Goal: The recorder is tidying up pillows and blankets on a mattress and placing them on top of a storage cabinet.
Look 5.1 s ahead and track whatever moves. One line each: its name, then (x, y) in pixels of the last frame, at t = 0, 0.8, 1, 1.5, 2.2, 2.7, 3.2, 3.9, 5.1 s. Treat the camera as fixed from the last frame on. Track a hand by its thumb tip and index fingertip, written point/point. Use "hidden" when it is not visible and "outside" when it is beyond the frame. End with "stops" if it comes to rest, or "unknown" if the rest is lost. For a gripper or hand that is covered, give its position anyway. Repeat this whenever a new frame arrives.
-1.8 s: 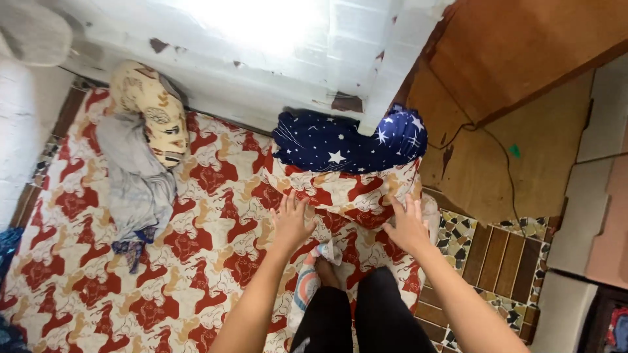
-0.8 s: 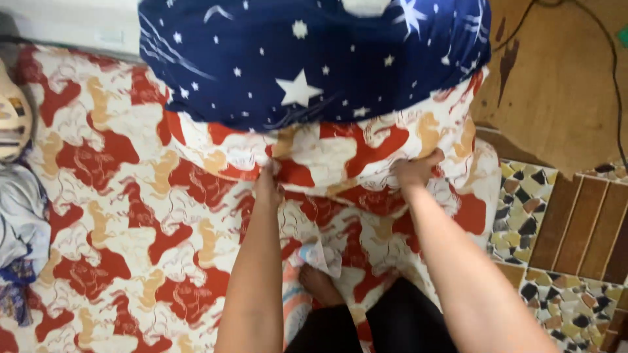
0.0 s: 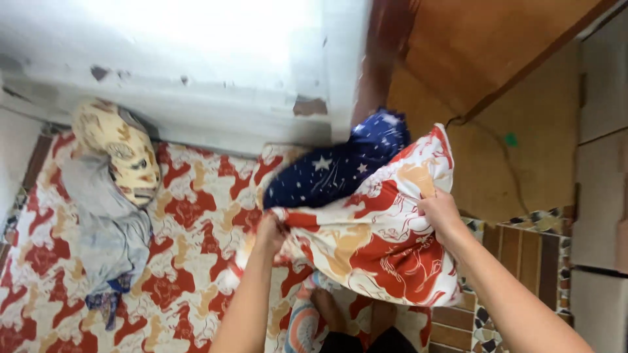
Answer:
red and white horse-print pillow: (363, 235) (622, 190) outside outside outside outside outside hidden hidden
left hand: (279, 216)/(276, 214) (459, 122)/(446, 106) (505, 104)/(493, 23) (597, 44)/(622, 21) outside outside outside unknown
right hand: (420, 205)/(420, 200) outside outside unknown

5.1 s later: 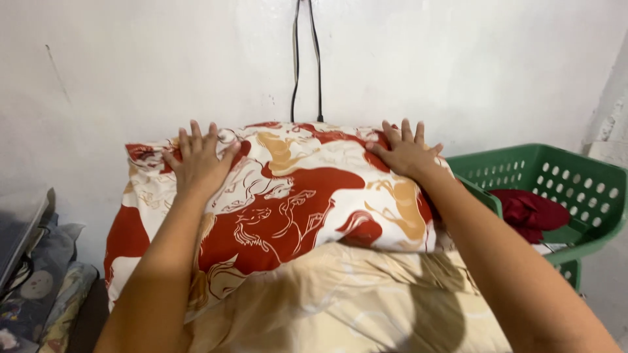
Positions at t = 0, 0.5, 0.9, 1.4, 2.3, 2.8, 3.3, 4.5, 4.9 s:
red and white horse-print pillow: (294, 201) (303, 205) outside stops
left hand: (238, 144)/(213, 124) (305, 163)/(294, 146) (598, 231)/(549, 177) unknown
right hand: (367, 149)/(385, 124) (461, 180)/(472, 147) outside unknown

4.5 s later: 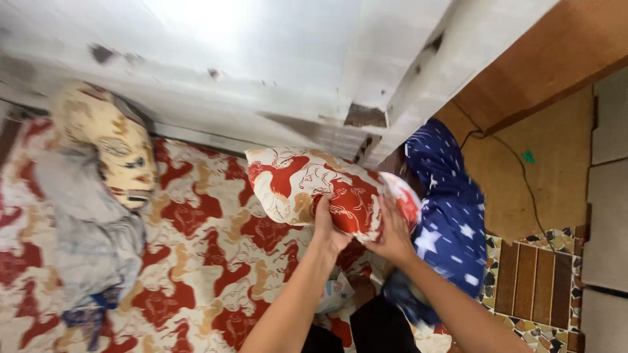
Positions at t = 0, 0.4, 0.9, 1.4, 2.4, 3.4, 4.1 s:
red and white horse-print pillow: (334, 191) (249, 183) (465, 218) hidden hidden hidden hidden
left hand: (333, 191)/(349, 191) (257, 182)/(293, 173) (331, 41)/(430, 24) unknown
right hand: (366, 243)/(382, 195) (361, 234)/(364, 206) (600, 225)/(569, 233) unknown

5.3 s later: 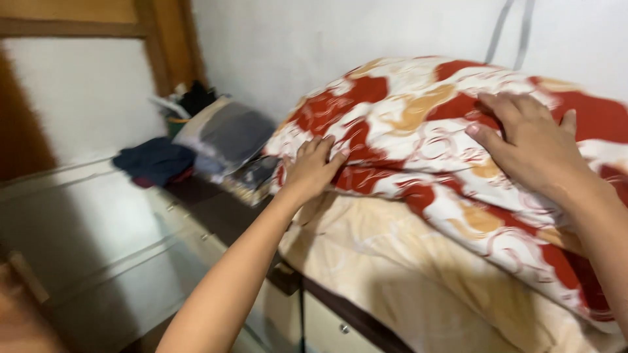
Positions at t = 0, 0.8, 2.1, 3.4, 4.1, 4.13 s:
left hand: (348, 153)/(334, 133) outside outside outside outside outside
right hand: (470, 132)/(484, 100) outside outside outside (150, 327)/(143, 337) (147, 316)/(140, 320)

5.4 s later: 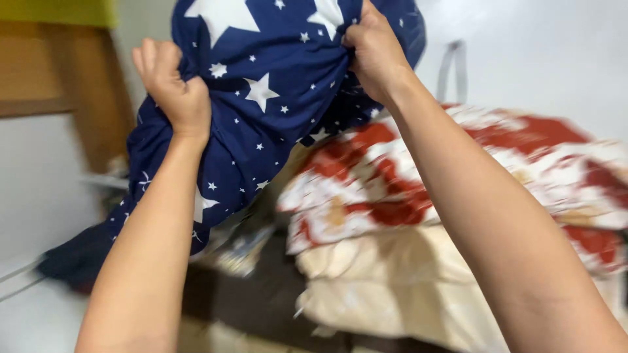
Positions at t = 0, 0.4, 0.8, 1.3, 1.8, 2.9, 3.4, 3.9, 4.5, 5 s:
navy bolster with white stars: (260, 98) (404, 52) (440, 94) (426, 112) (427, 120) hidden hidden hidden hidden hidden
left hand: (186, 76)/(179, 67) (362, 16)/(368, 7) (444, 56)/(455, 51) (413, 99)/(402, 83) (438, 107)/(429, 88) unknown
right hand: (345, 40)/(328, 0) (525, 15)/outside (578, 86)/(587, 95) (487, 124)/(500, 95) (522, 145)/(543, 112) unknown

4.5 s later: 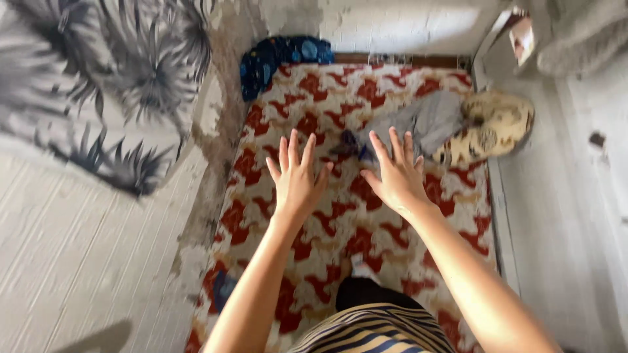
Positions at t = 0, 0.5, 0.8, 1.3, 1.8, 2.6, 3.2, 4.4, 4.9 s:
blue space-print bolster: (277, 57) (277, 57) (277, 57) (277, 57) (277, 57) (277, 57) (294, 41) outside outside
left hand: (330, 165)/(311, 135) (332, 19)/outside outside outside outside (279, 80)/(257, 70) (287, 39)/(283, 35) (258, 1)/outside (259, 17)/(238, 19)
right hand: (363, 174)/(373, 132) (358, 39)/outside outside outside outside (311, 56)/(305, 44) (314, 44)/(303, 23) outside outside

